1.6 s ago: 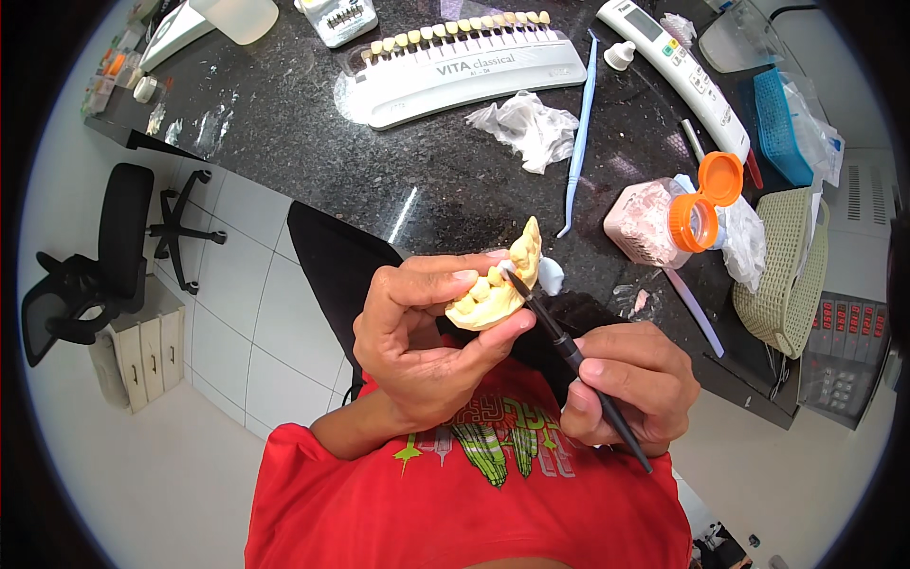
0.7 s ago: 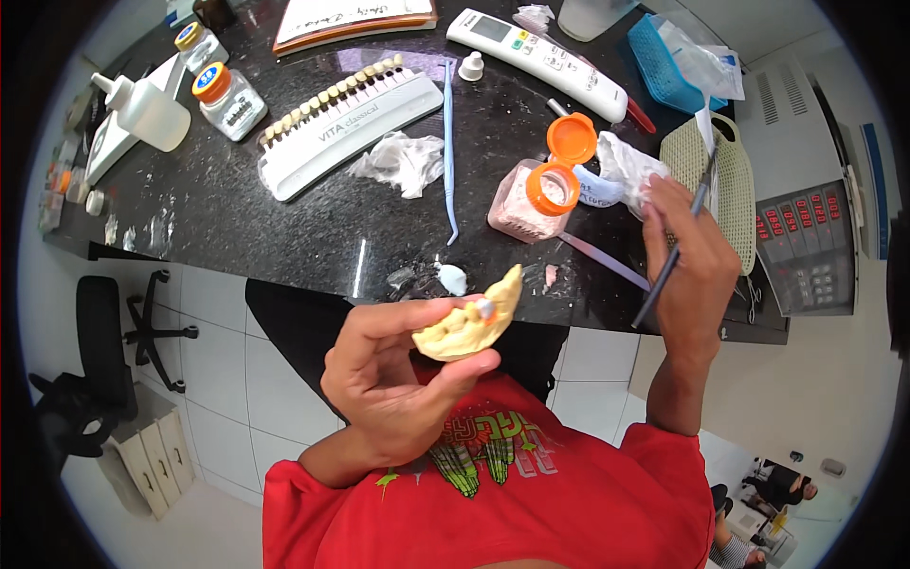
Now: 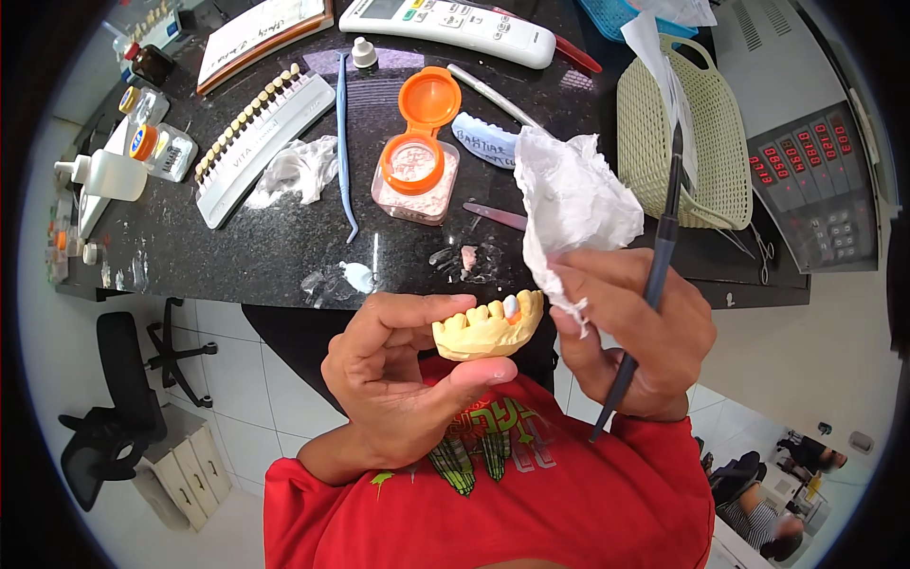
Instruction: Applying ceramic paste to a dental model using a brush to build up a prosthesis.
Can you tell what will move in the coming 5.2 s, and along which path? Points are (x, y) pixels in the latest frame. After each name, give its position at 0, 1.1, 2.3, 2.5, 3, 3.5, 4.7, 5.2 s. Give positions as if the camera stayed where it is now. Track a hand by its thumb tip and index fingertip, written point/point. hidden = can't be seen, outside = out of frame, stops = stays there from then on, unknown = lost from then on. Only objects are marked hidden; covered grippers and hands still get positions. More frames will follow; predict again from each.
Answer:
yellow dental model: (489, 329) (434, 331) (240, 313) (152, 267) (267, 269) (300, 313) (326, 312) (327, 310)
black ceramic brush: (653, 284) (739, 304) (514, 310) (518, 310) (499, 318) (479, 318) (469, 331) (410, 346)
large crumpled white tissue: (573, 206) (587, 163) stops
left hand: (508, 377)/(451, 298) (446, 367)/(380, 321) (255, 344)/(222, 317) (166, 299)/(154, 276) (294, 308)/(247, 231) (341, 400)/(282, 248) (362, 369)/(308, 244) (360, 360)/(306, 241)
right hand: (565, 305)/(567, 270) (720, 157)/(717, 110) (431, 302)/(419, 285) (440, 296)/(429, 281) (465, 308)/(470, 279) (463, 325)/(459, 296) (458, 369)/(455, 341) (409, 366)/(413, 338)

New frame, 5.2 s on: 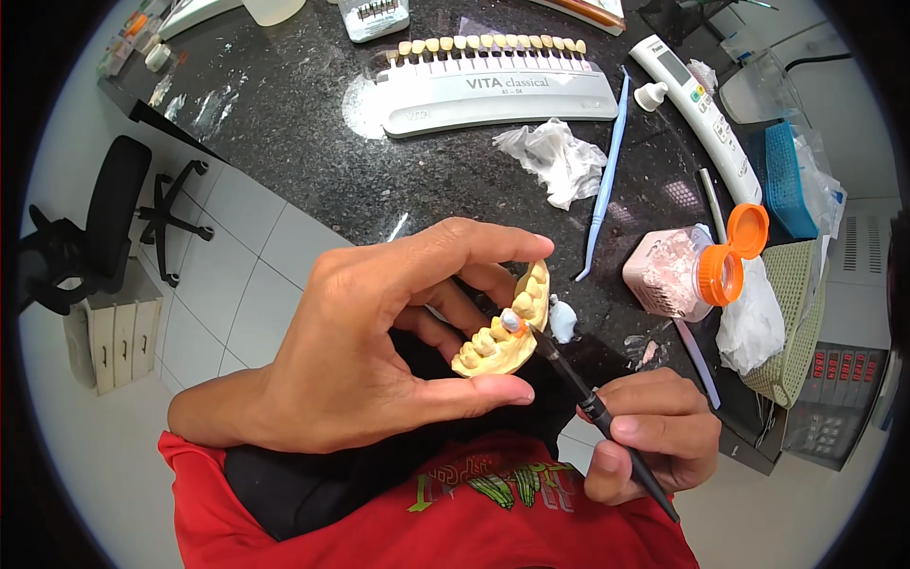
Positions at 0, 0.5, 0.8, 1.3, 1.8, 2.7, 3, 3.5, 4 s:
black ceramic brush: (603, 420) (600, 417) (599, 414) (600, 417) (599, 416) (598, 416) (601, 422) (658, 417) (653, 417)
left hand: (515, 405)/(531, 241) (512, 405)/(534, 241) (515, 406)/(533, 242) (517, 408)/(535, 244) (516, 409)/(536, 248) (513, 409)/(534, 250) (515, 412)/(535, 252) (517, 437)/(518, 234) (522, 432)/(517, 233)
right hand: (581, 435)/(623, 417) (577, 433)/(618, 413) (578, 430)/(615, 413) (577, 433)/(614, 416) (579, 428)/(613, 414) (577, 431)/(616, 417) (579, 438)/(617, 426) (627, 410)/(655, 392) (615, 402)/(641, 389)

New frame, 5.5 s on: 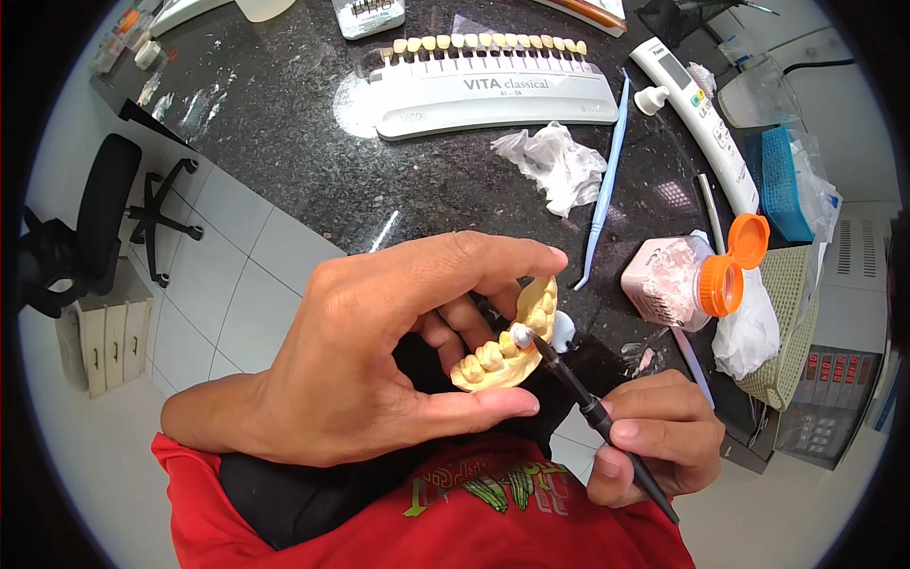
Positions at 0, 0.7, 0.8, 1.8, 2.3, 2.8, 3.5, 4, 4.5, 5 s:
yellow dental model: (515, 346) (515, 345) (515, 345) (507, 332) (515, 326) stops
black ceramic brush: (604, 424) (605, 426) (606, 425) (664, 427) (644, 424) (644, 423) (594, 420) stops
left hand: (520, 413)/(546, 251) (520, 413)/(543, 248) (521, 413)/(543, 249) (512, 430)/(521, 238) (524, 439)/(523, 226) (528, 431)/(525, 225) (521, 410)/(527, 235) stops
right hand: (577, 442)/(621, 426) (583, 446)/(619, 428) (583, 446)/(619, 428) (630, 428)/(664, 402) (617, 412)/(640, 401) (614, 408)/(636, 395) (569, 438)/(612, 421) stops

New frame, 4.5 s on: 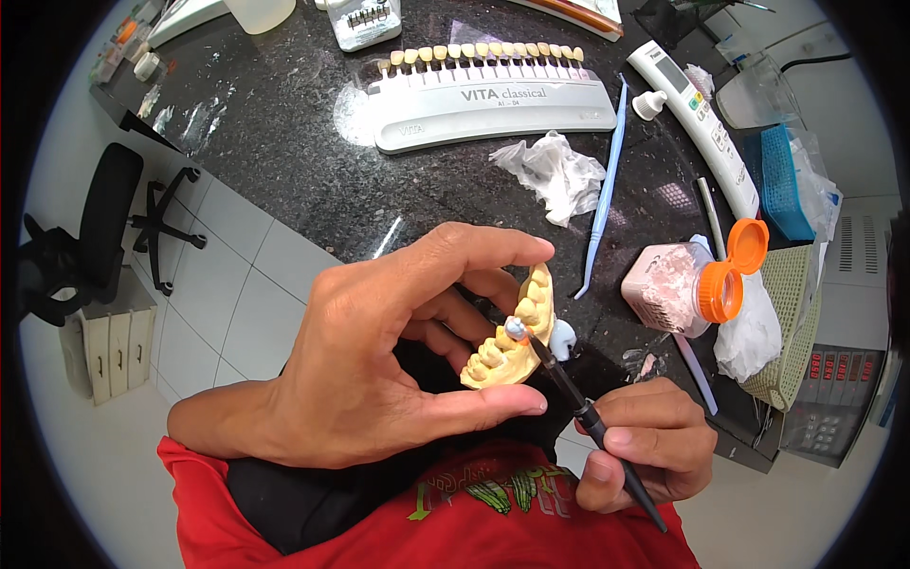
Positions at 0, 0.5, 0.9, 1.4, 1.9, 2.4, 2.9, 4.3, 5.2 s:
black ceramic brush: (596, 427) (595, 426) (593, 423) (600, 432) (653, 424) (644, 431) (644, 435) hidden (593, 429)
left hand: (525, 416)/(528, 243) (526, 414)/(530, 242) (526, 415)/(530, 243) (524, 419)/(527, 248) (524, 451)/(517, 230) (525, 459)/(517, 232) (527, 455)/(515, 228) (528, 428)/(520, 242) (528, 428)/(520, 242)
right hand: (573, 441)/(613, 430) (570, 442)/(609, 430) (568, 440)/(607, 425) (573, 449)/(612, 432) (620, 418)/(645, 399) (614, 418)/(637, 406) (609, 419)/(630, 409) unknown

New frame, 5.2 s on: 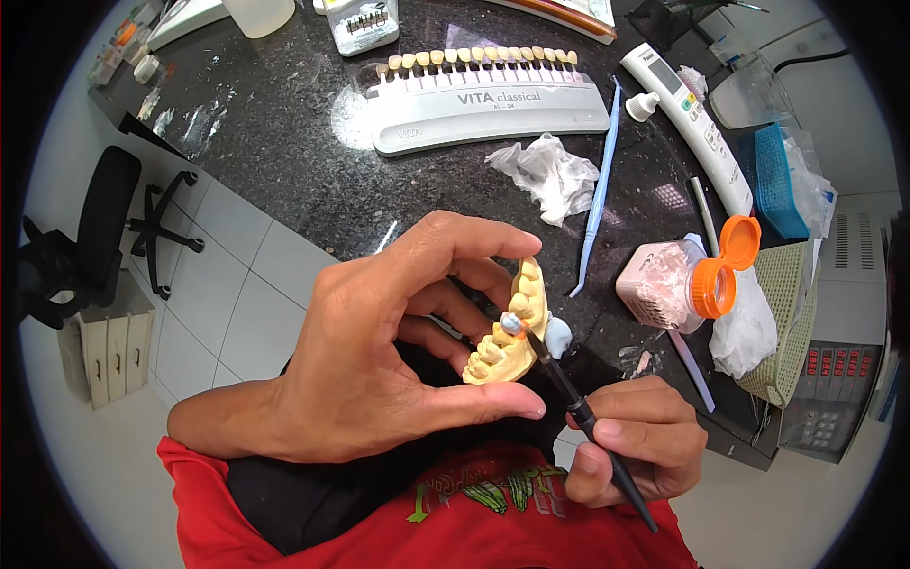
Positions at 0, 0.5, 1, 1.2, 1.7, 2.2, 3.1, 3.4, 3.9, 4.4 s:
yellow dental model: (515, 333) (515, 335) (515, 335) (514, 336) (518, 338) (517, 339) (516, 343) (517, 334) (517, 313) (515, 309)
black ceramic brush: (591, 425) (591, 423) (590, 427) (591, 426) (596, 425) (595, 425) (591, 427) (666, 415) (643, 432) (641, 432)
left hand: (527, 425)/(518, 243) (525, 422)/(517, 241) (523, 420)/(520, 244) (524, 421)/(520, 245) (522, 419)/(528, 243) (522, 418)/(532, 247) (526, 420)/(532, 250) (523, 423)/(532, 248) (536, 389)/(531, 226) (533, 384)/(522, 218)

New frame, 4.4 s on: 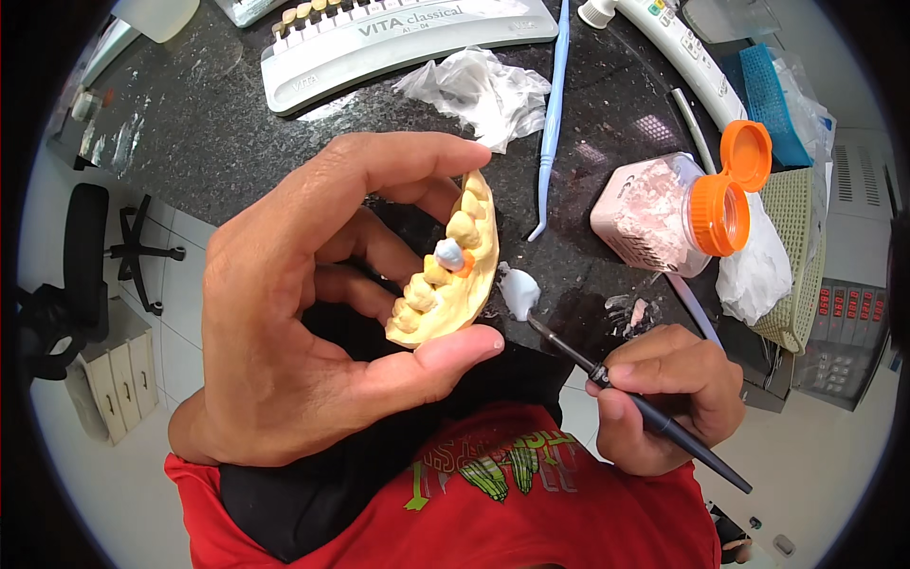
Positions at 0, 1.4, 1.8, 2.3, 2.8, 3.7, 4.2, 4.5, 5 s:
yellow dental model: (456, 270) (473, 273) (473, 274) (473, 274) (473, 275) (472, 274) (469, 266) (490, 325) (474, 260)
black ceramic brush: (640, 403) (574, 384) (576, 386) (578, 388) (577, 389) (649, 394) (734, 393) (714, 352) (653, 412)
left hand: (495, 361)/(452, 155) (515, 380)/(466, 169) unknown
right hand: (591, 385)/(618, 372) (544, 399)/(588, 393) unknown

